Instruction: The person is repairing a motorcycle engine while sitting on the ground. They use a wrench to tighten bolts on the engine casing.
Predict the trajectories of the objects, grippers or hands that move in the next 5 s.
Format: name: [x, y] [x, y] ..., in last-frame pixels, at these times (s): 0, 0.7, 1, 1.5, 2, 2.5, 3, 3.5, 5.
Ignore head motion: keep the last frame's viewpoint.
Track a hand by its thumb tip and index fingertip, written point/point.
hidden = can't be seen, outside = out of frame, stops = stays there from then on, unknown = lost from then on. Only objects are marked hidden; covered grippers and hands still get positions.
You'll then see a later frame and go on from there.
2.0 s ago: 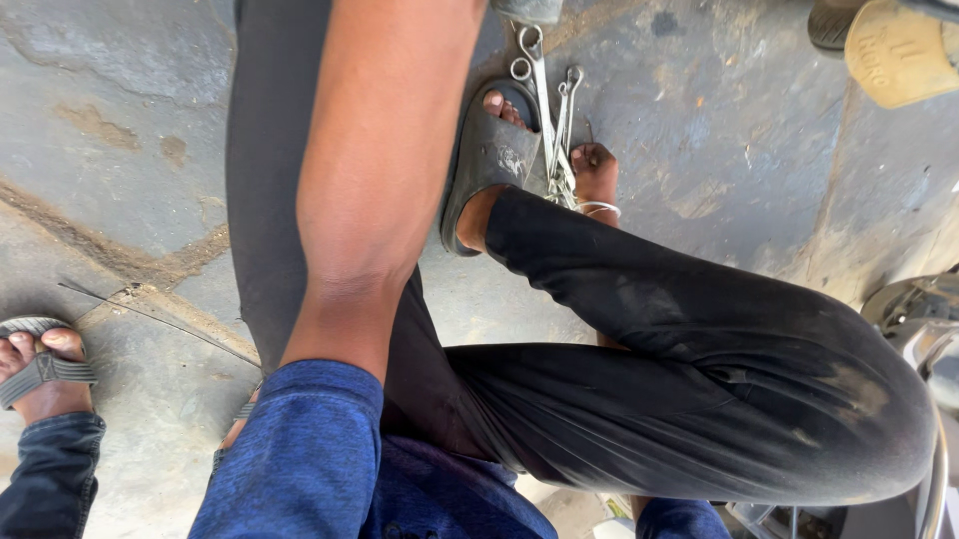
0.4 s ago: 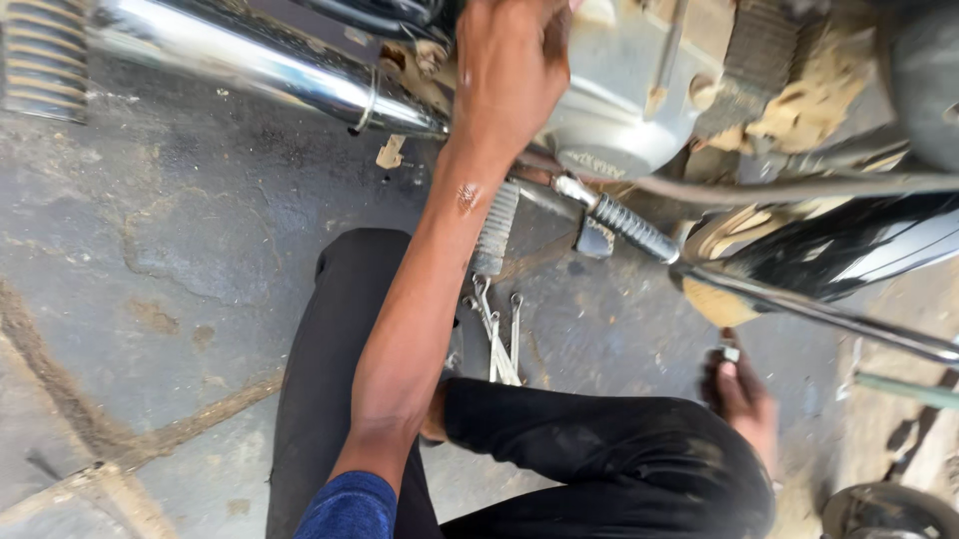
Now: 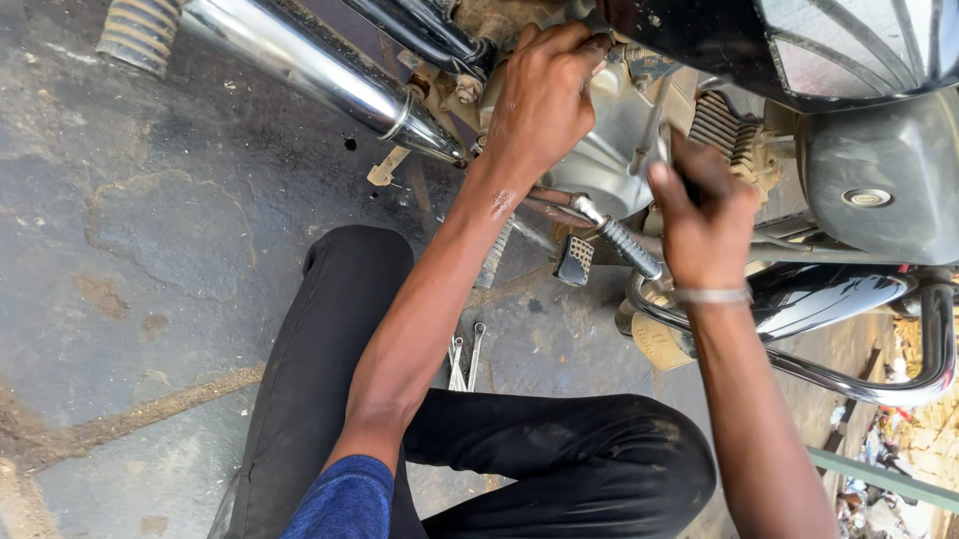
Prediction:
silver open-ended wrench: [661, 138] [630, 110] [631, 103] [657, 94] [664, 131] [659, 105] [635, 104] [621, 112] [616, 111]
left hand: [574, 78]/[605, 45] [574, 66]/[600, 50] [568, 66]/[602, 39] [573, 73]/[606, 35] [598, 67]/[612, 41] [612, 66]/[619, 39] [611, 68]/[621, 40] [592, 87]/[603, 69] [639, 111]/[621, 102]
right hand: [655, 176]/[663, 151] [631, 73]/[620, 70] [639, 57]/[608, 56] [657, 88]/[631, 73] [676, 98]/[656, 118] [659, 79]/[640, 107] [652, 81]/[636, 89] [637, 88]/[610, 101] [651, 56]/[666, 58]

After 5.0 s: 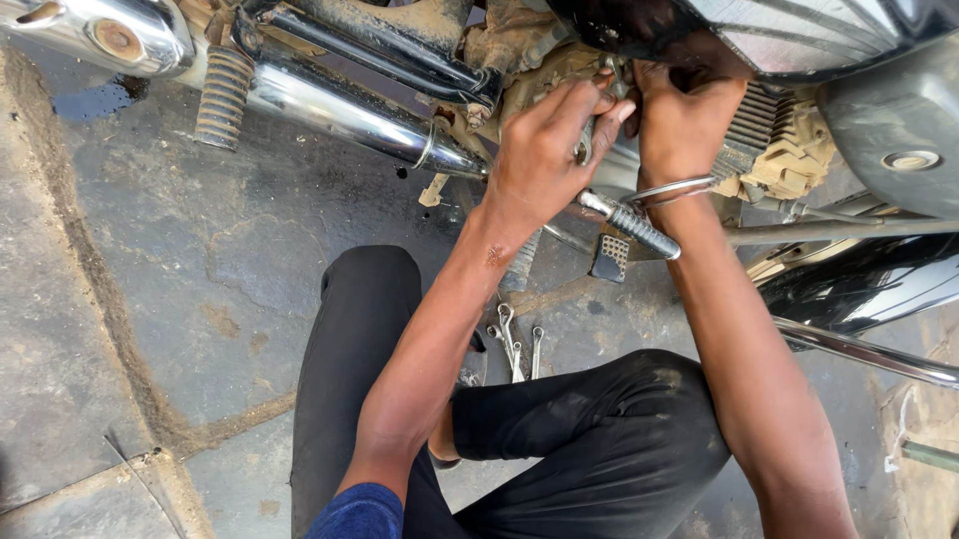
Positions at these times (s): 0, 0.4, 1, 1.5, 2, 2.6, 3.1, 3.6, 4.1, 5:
silver open-ended wrench: [596, 117] [562, 90] [560, 76] [579, 115] [589, 112] [605, 121] [636, 97] [669, 105] [625, 132] [608, 131]
left hand: [619, 111]/[599, 107] [585, 78]/[568, 84] [571, 61]/[571, 71] [606, 116]/[599, 95] [587, 140]/[582, 125] [629, 169]/[594, 173] [586, 109]/[567, 72] [582, 86]/[575, 72] [628, 101]/[636, 104] [618, 91]/[625, 100]
right hand: [642, 52]/[657, 50] [644, 43]/[659, 48] [645, 46]/[646, 57] [654, 46]/[645, 70] [608, 78]/[597, 106] [613, 88]/[623, 101] [621, 99]/[619, 128] [657, 128]/[674, 126] [625, 153]/[641, 157] [604, 154]/[624, 151]

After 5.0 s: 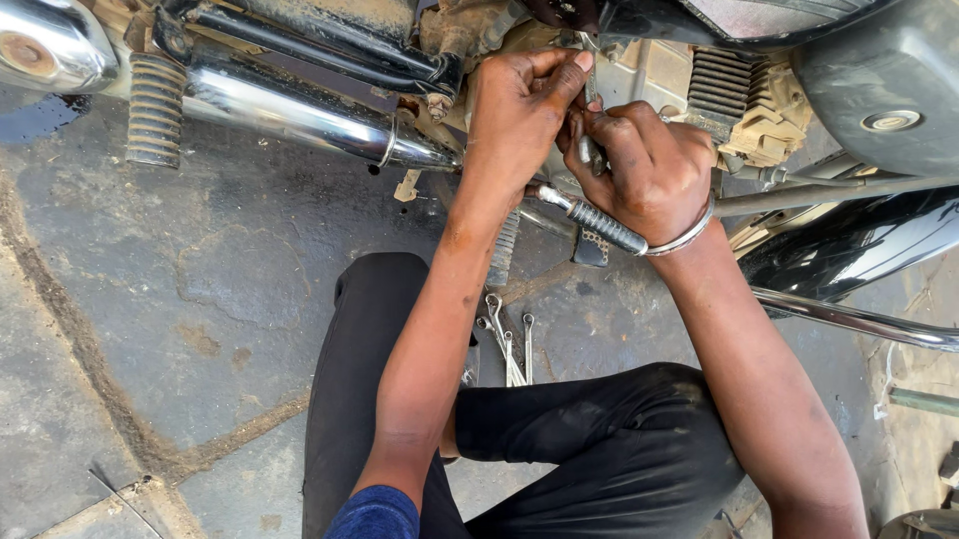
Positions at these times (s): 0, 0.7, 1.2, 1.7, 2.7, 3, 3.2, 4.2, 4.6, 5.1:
silver open-ended wrench: [583, 105] [636, 73] [654, 55] [661, 51] [652, 45] hidden hidden hidden hidden hidden
kick-start lever with ribbed rubber grip: [593, 220] [593, 220] [593, 220] [593, 220] [593, 220] [617, 247] [620, 265] [567, 234] [613, 270] [636, 283]
left hand: [590, 60]/[598, 69] [572, 47]/[563, 23] [567, 49]/[570, 25] [546, 66]/[565, 22] [561, 54]/[547, 24] [606, 175]/[600, 149] [608, 205]/[591, 191] [548, 189]/[543, 174] [589, 218]/[586, 198] [610, 227]/[606, 210]
right hand: [580, 130]/[601, 126] [657, 107]/[660, 101] [670, 61]/[681, 58] [664, 72]/[676, 53] [630, 62]/[668, 20] [610, 69]/[635, 54] [606, 77]/[633, 75] [607, 99]/[641, 67] [611, 111]/[635, 110] [629, 110]/[654, 103]

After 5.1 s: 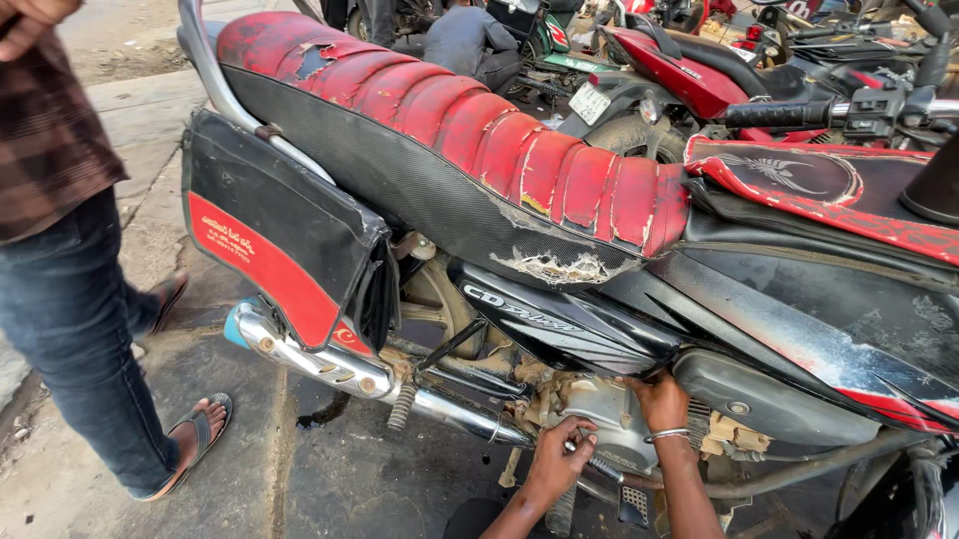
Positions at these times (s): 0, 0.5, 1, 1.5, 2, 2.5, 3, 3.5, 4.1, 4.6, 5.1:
left hand: [594, 438]/[593, 430] [593, 439]/[595, 430] [597, 437]/[596, 426] [595, 436]/[596, 425] [596, 434]/[597, 423] [590, 436]/[593, 426] [589, 436]/[592, 425] [588, 437]/[592, 427] [586, 437]/[590, 427] [582, 437]/[588, 428] [605, 333]/[606, 281]

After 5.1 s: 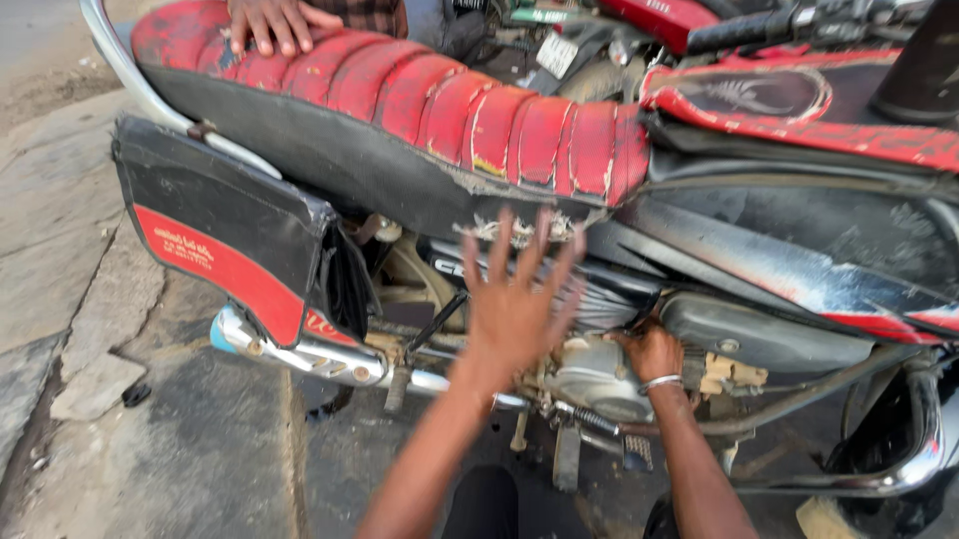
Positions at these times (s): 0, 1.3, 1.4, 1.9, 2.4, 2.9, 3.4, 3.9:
kick-start lever with ribbed rubber grip: [584, 416] [578, 442] [565, 445] [553, 415] [549, 408] [557, 426] hidden hidden
left hand: [579, 293]/[569, 238] [603, 446]/[586, 433] [603, 454]/[577, 441] [587, 430]/[563, 420] [586, 420]/[566, 412] [595, 426]/[579, 419] [585, 408]/[579, 410] [589, 385]/[593, 388]
right hand: [608, 337]/[635, 329] [606, 338]/[636, 330] [608, 337]/[638, 326] [603, 318]/[627, 309] [603, 312]/[627, 298] [616, 317]/[645, 312] [617, 314]/[646, 304] [614, 278]/[639, 276]

